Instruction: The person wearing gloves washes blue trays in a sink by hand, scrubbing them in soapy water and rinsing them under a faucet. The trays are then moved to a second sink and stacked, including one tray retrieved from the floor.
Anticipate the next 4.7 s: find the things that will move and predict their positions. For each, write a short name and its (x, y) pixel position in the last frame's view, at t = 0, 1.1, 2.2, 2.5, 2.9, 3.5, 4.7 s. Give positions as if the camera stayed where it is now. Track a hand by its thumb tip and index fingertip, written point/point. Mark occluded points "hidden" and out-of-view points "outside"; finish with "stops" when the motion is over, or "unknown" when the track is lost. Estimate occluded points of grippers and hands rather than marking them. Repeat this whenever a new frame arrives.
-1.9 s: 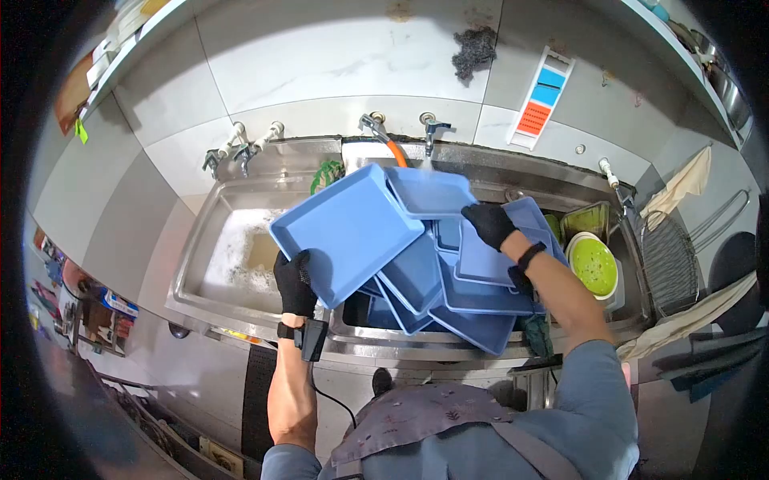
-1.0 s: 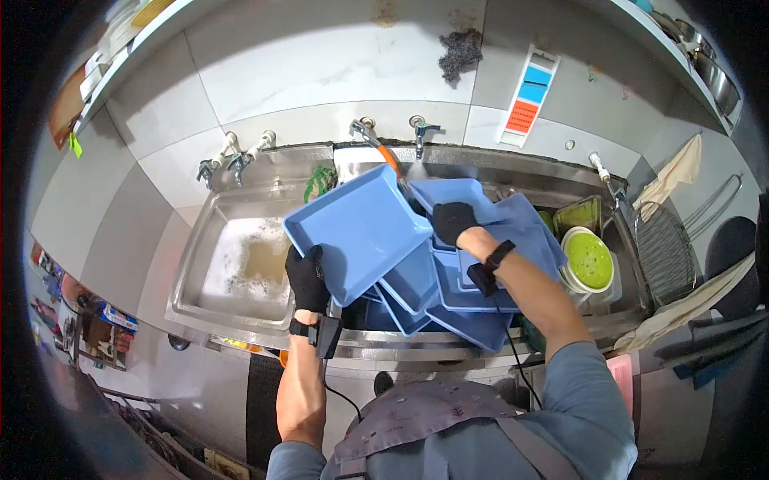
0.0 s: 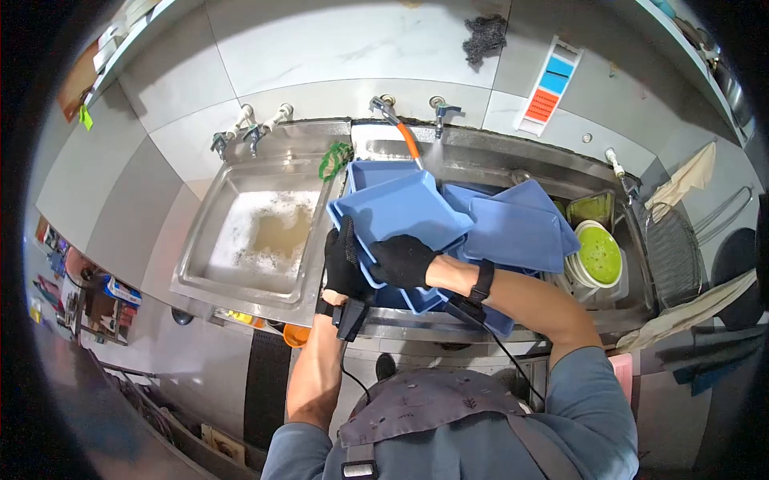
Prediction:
blue plastic tray: (402, 222) (344, 237) (356, 247) (360, 248) (365, 249) (374, 248) (383, 246)
lavender-blue plastic tray: (512, 234) (516, 229) (473, 185) (477, 187) (475, 182) (475, 183) (464, 193)
left hand: (365, 253)/(351, 222) (296, 257)/(298, 253) (309, 265)/(311, 262) (314, 264)/(316, 262) (315, 266)/(318, 264) (326, 264)/(329, 260) (339, 259)/(340, 253)
right hand: (377, 268)/(382, 258) (466, 246)/(485, 241) (491, 217)/(490, 213) (530, 210)/(526, 204) (510, 210)/(510, 210) (498, 205)/(509, 197) (466, 208)/(465, 202)

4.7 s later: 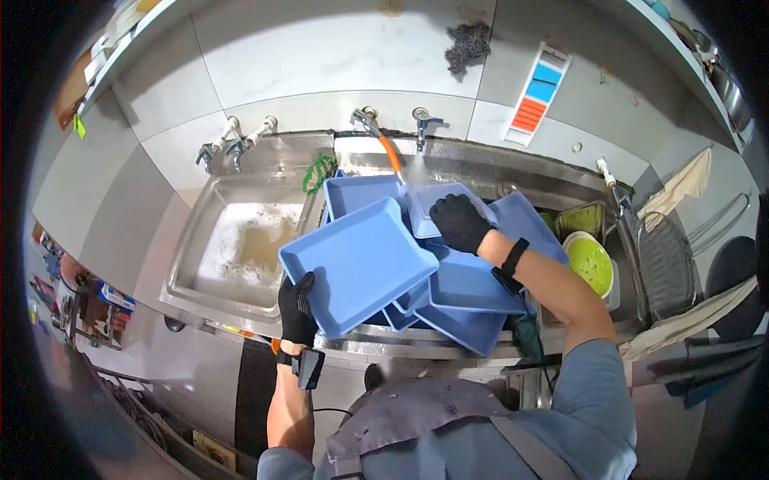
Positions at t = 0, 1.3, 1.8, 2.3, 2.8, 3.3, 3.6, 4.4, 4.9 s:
blue plastic tray: (357, 265) (350, 273) (339, 272) (343, 260) (327, 261) (333, 272) hidden hidden hidden
lavender-blue plastic tray: (442, 209) (412, 232) (400, 276) (389, 293) (361, 289) (353, 297) (357, 295) (311, 304) (303, 327)
left hand: (313, 278)/(314, 271) (318, 270)/(323, 267) (309, 280)/(313, 273) (315, 297)/(315, 270) (296, 292)/(288, 271) (282, 297)/(275, 272) (283, 289)/(296, 283) (258, 320)/(265, 322) (261, 346)/(265, 349)
right hand: (444, 225)/(443, 218) (368, 265)/(372, 263) (418, 244)/(434, 208) (425, 243)/(429, 237) (392, 238)/(411, 246) (385, 255)/(395, 264) (389, 244)/(408, 257) (400, 271)/(406, 260) (503, 266)/(509, 270)

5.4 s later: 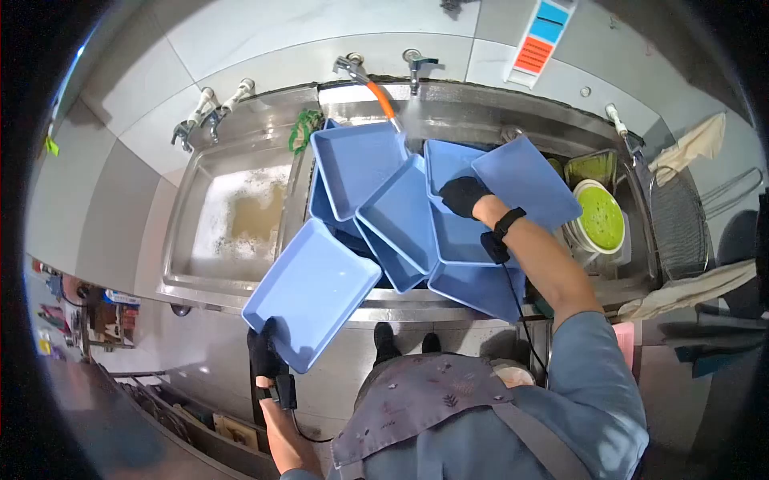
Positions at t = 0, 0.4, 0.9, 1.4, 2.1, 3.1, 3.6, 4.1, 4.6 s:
blue plastic tray: (457, 168) (432, 156) (427, 152) (426, 153) (451, 135) (442, 154) (479, 140) (417, 139) (406, 138)
left hand: (273, 324)/(272, 318) (266, 320)/(264, 311) (302, 226)/(305, 213) (403, 197)/(380, 189) (408, 136)/(419, 147) (395, 180)/(397, 184) (414, 150)/(413, 160) (400, 182)/(380, 175) (384, 169)/(382, 174)
right hand: (450, 198)/(451, 198) (433, 176)/(429, 171) (407, 179)/(407, 176) (429, 194)/(430, 184) (502, 166)/(501, 159) (490, 156)/(486, 146) (531, 172)/(523, 144) (544, 202)/(542, 180) (551, 223)/(552, 206)

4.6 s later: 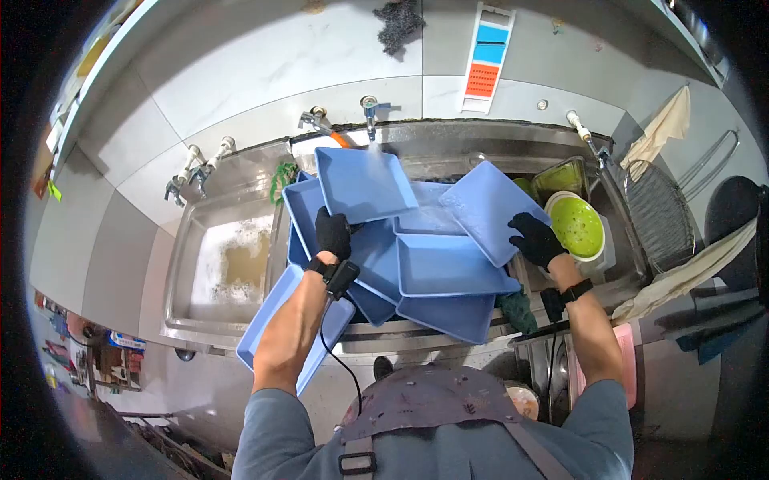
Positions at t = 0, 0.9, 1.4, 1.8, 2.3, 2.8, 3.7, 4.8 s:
blue plastic tray: (364, 184) (381, 205) (328, 230) (315, 238) (293, 335) (292, 337) (287, 325) (287, 325)
left hand: (348, 214)/(348, 218) (322, 251)/(318, 238) (264, 269)/(260, 258) (269, 314)/(271, 305) (237, 365)/(228, 351) (242, 358)/(231, 342) (217, 335)/(204, 328) (204, 364)/(193, 362)
right hand: (513, 243)/(512, 225) (459, 196)/(457, 177) (375, 216)/(385, 199) (343, 255)/(345, 238) (334, 307)/(330, 295) (325, 320)/(323, 306) (339, 164)/(271, 188) (152, 326)/(165, 314)

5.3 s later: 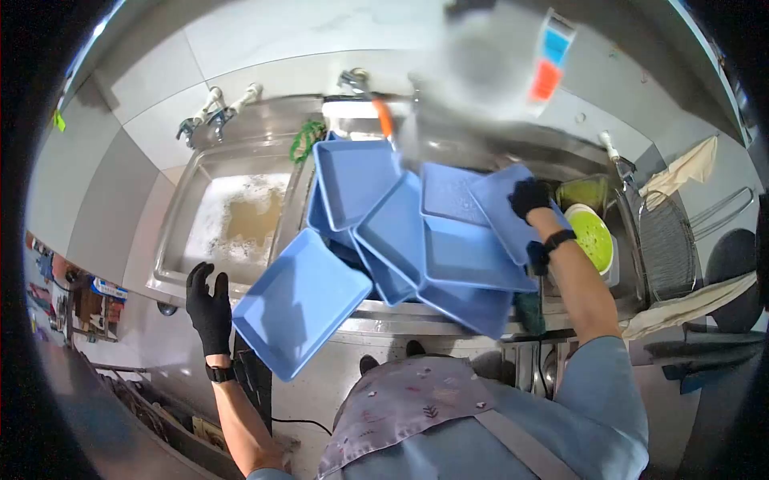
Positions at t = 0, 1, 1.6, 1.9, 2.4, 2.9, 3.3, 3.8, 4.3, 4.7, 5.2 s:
lavender-blue plastic tray: (517, 212) (454, 174) (460, 187) (460, 187) (460, 187) (454, 187) (447, 169) (451, 180) (435, 177) (452, 195) (468, 197)
left hand: (221, 278)/(211, 268) (429, 256)/(425, 240) (392, 291)/(393, 270) (383, 300)/(384, 285) (370, 327)/(372, 313) (335, 353)/(334, 332) (337, 334)/(337, 319) (392, 242)/(391, 225) (410, 199)/(402, 178) (405, 185)/(414, 169) (394, 188)/(399, 181)
right hand: (511, 193)/(516, 190) (490, 192)/(492, 185) (577, 243)/(579, 230) (566, 293)/(569, 270) (485, 309)/(485, 286) (447, 228)/(449, 227) (488, 184)/(491, 185) (493, 215)/(497, 213) (460, 213)/(458, 222) (469, 239)/(466, 247) (532, 203)/(521, 198)

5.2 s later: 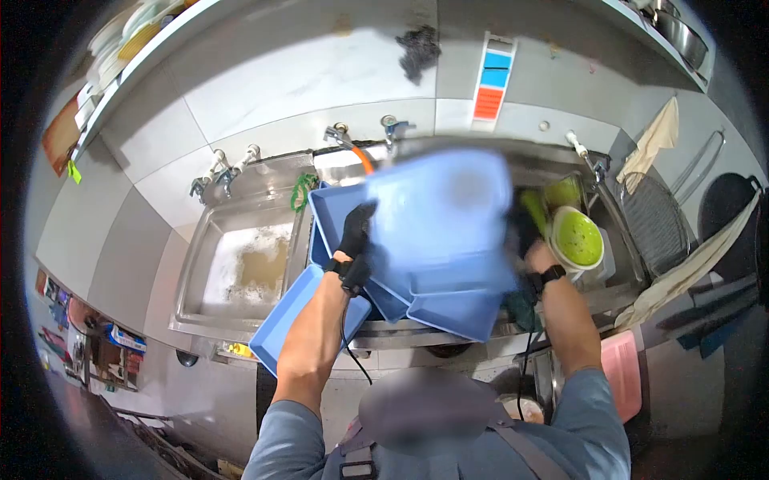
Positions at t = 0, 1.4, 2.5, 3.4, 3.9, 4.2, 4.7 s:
lavender-blue plastic tray: (439, 216) (331, 273) (312, 329) (311, 332) (311, 329) stops
left hand: (376, 220)/(379, 213) (305, 283)/(300, 255) (250, 341)/(247, 335) (263, 340)/(260, 340) (264, 341)/(263, 339) (262, 341)/(261, 337) (261, 344)/(250, 334)
right hand: (487, 208)/(482, 207) (310, 297)/(303, 280) (378, 291)/(384, 281) (423, 207)/(431, 203) (388, 275)/(391, 269) (396, 272)/(394, 266) (398, 145)/(401, 125)

